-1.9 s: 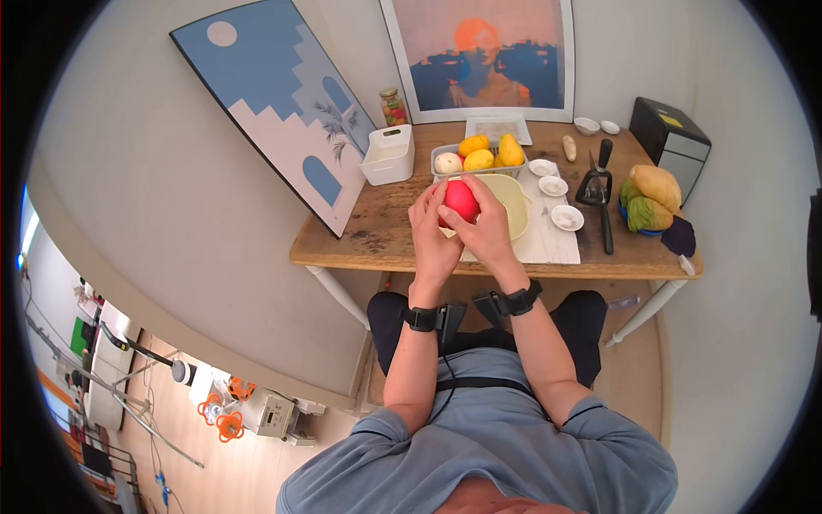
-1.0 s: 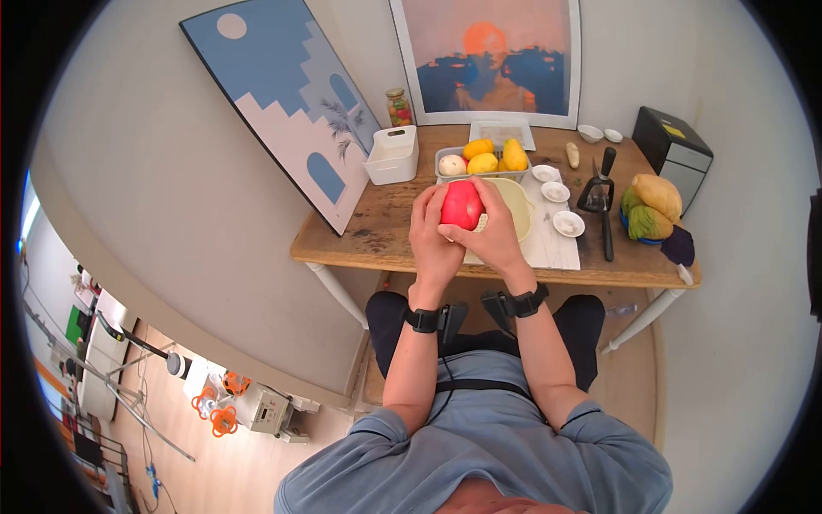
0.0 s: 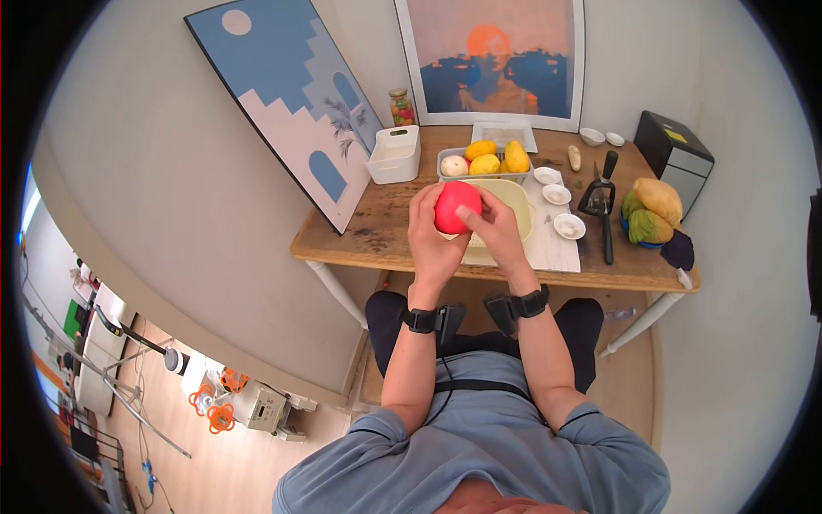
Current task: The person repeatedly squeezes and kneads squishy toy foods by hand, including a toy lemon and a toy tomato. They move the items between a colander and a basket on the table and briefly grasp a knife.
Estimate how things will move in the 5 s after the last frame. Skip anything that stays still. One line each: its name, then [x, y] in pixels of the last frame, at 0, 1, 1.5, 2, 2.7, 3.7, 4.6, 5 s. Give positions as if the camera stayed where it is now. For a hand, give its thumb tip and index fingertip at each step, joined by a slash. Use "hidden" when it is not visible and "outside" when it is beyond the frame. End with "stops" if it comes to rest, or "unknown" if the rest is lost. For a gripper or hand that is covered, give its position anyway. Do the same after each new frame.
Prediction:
red squishy toy tomato: [457, 208] [474, 206] [470, 204] [473, 207] [480, 206] [484, 207] [458, 206] [457, 208]
left hand: [470, 223]/[442, 183] [488, 233]/[459, 186] [473, 224]/[454, 180] [468, 220]/[450, 179] [473, 218]/[458, 183] [478, 215]/[465, 186] [441, 202]/[436, 184] [443, 200]/[435, 185]
right hand: [460, 208]/[461, 187] [505, 190]/[484, 184] [473, 205]/[477, 180] [473, 213]/[480, 182] [483, 207]/[486, 185] [489, 207]/[493, 183] [469, 215]/[473, 180] [463, 215]/[471, 187]

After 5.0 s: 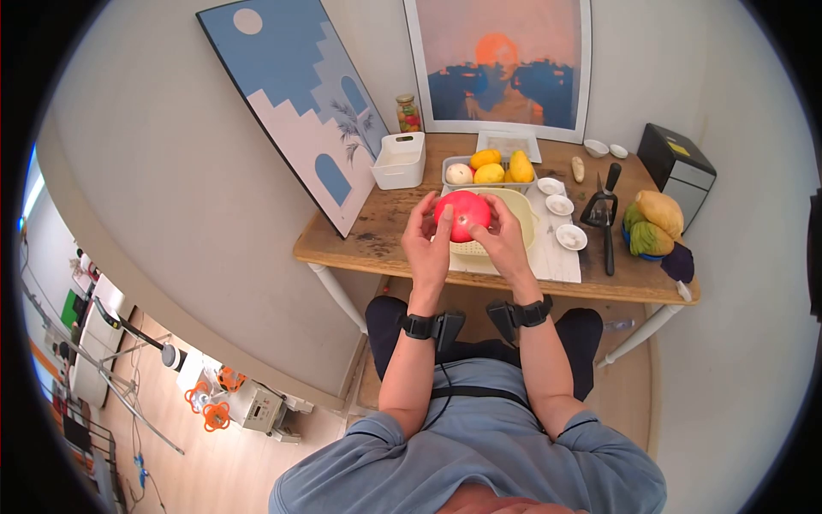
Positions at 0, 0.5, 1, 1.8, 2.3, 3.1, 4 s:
red squishy toy tomato: [462, 216] [470, 221] [484, 220] [484, 219] [476, 218] [467, 218] [470, 228]
left hand: [449, 208]/[441, 193] [439, 211]/[451, 191] [453, 215]/[462, 187] [478, 220]/[468, 193] [470, 215]/[459, 193] [444, 206]/[454, 197] [460, 213]/[458, 200]
right hand: [468, 223]/[476, 195] [474, 221]/[465, 206] [492, 221]/[479, 205] [493, 222]/[488, 199] [484, 219]/[483, 198] [475, 222]/[476, 194] [472, 228]/[476, 207]

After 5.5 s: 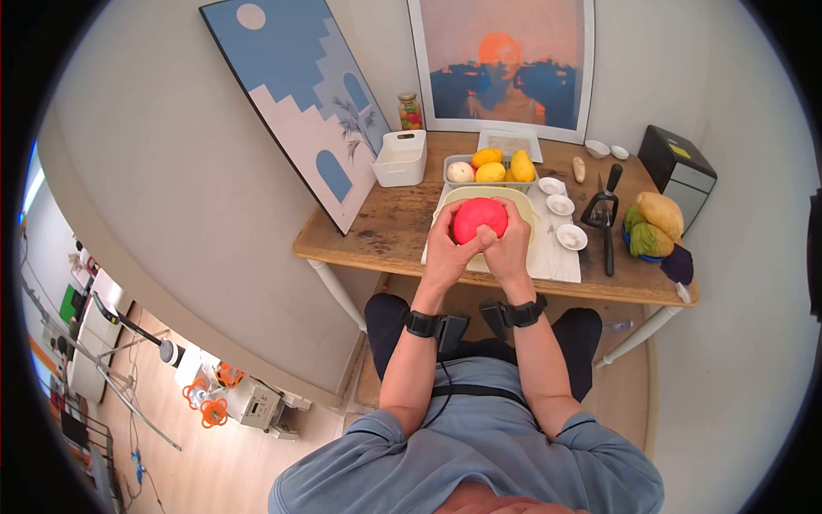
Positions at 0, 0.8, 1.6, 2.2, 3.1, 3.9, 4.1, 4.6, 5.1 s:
red squishy toy tomato: [480, 222] [472, 225] [464, 220] [472, 222] [471, 205] [464, 201] [460, 205] [452, 208] [447, 210]
left hand: [493, 233]/[471, 202] [469, 211]/[464, 204] [447, 202]/[453, 197] [470, 215]/[463, 196] [465, 208]/[462, 198] [443, 199]/[461, 192] [426, 198]/[457, 189] [417, 195]/[447, 190] [418, 198]/[440, 193]
right hand: [479, 225]/[491, 201] [478, 227]/[485, 196] [471, 231]/[476, 196] [477, 225]/[483, 200] [476, 216]/[488, 190] [474, 215]/[489, 190] [469, 217]/[487, 189] [465, 223]/[478, 190] [463, 226]/[474, 206]

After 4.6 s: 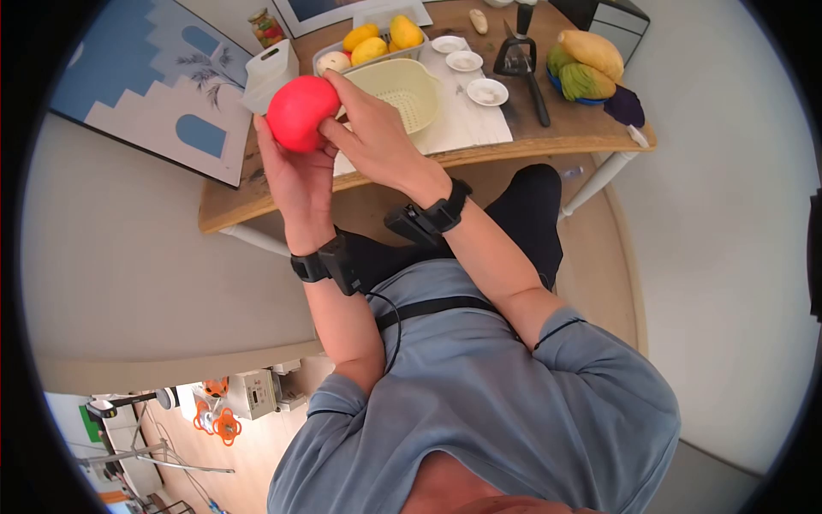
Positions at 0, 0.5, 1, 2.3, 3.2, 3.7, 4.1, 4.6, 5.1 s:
red squishy toy tomato: [303, 113] [302, 117] [255, 138] [353, 108] [346, 116] [353, 123] [358, 100] [338, 103] [337, 108]
left hand: [254, 121]/[294, 93] [260, 121]/[292, 101] [232, 147]/[256, 114] [328, 103]/[343, 95] [315, 104]/[332, 92] [339, 113]/[326, 90] [354, 109]/[329, 81] [296, 105]/[312, 83] [293, 108]/[307, 87]
right hand: [323, 125]/[330, 77] [327, 128]/[334, 97] [276, 140]/[275, 108] [359, 110]/[356, 85] [357, 147]/[342, 80] [358, 128]/[355, 100] [367, 102]/[366, 67] [357, 109]/[353, 64] [352, 115]/[350, 80]

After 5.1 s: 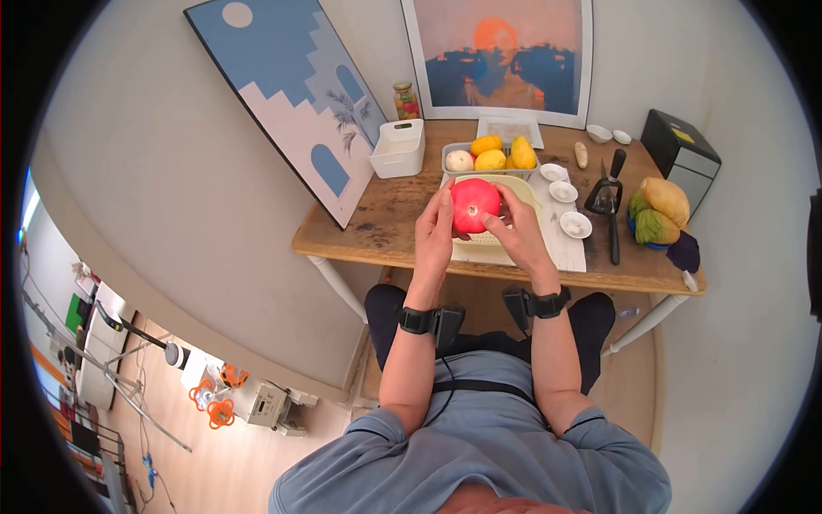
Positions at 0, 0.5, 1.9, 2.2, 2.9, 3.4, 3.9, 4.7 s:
left hand: [445, 193]/[454, 179] [474, 207]/[462, 185] [429, 196]/[467, 210] [446, 195]/[458, 201] [493, 218]/[457, 191] [504, 238]/[458, 182] [486, 226]/[450, 175] [488, 228]/[453, 174]
right hand: [484, 216]/[487, 187] [480, 216]/[497, 181] [456, 238]/[471, 187] [465, 227]/[477, 184] [510, 238]/[479, 181] [518, 236]/[471, 196] [492, 214]/[476, 181] [487, 225]/[486, 173]

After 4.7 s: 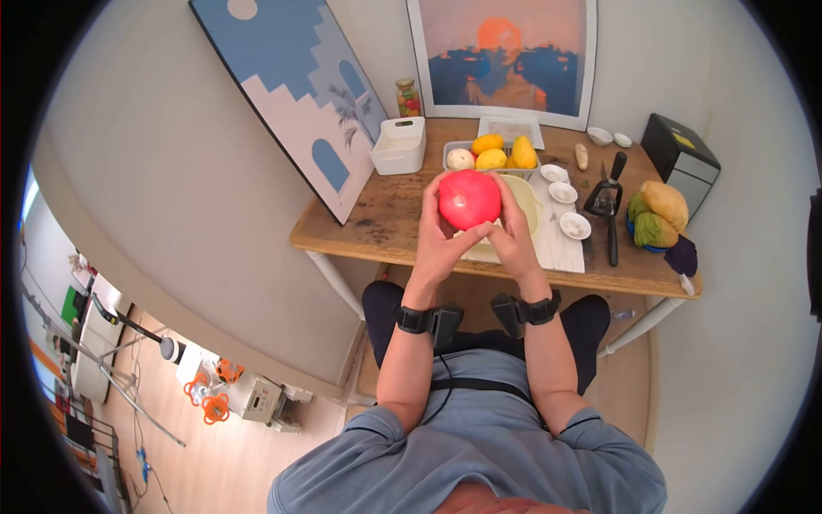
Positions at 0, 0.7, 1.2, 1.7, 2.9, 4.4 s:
red squishy toy tomato: [469, 199] [458, 204] [458, 204] [484, 208] [495, 205] [489, 211]
left hand: [491, 226]/[457, 171] [439, 192]/[459, 190] [428, 189]/[461, 190] [456, 193]/[471, 194] [475, 215]/[469, 215] [457, 206]/[462, 201]
right hand: [490, 223]/[489, 171] [461, 224]/[476, 180] [465, 223]/[475, 182] [479, 211]/[492, 173] [474, 216]/[504, 177] [474, 203]/[494, 188]

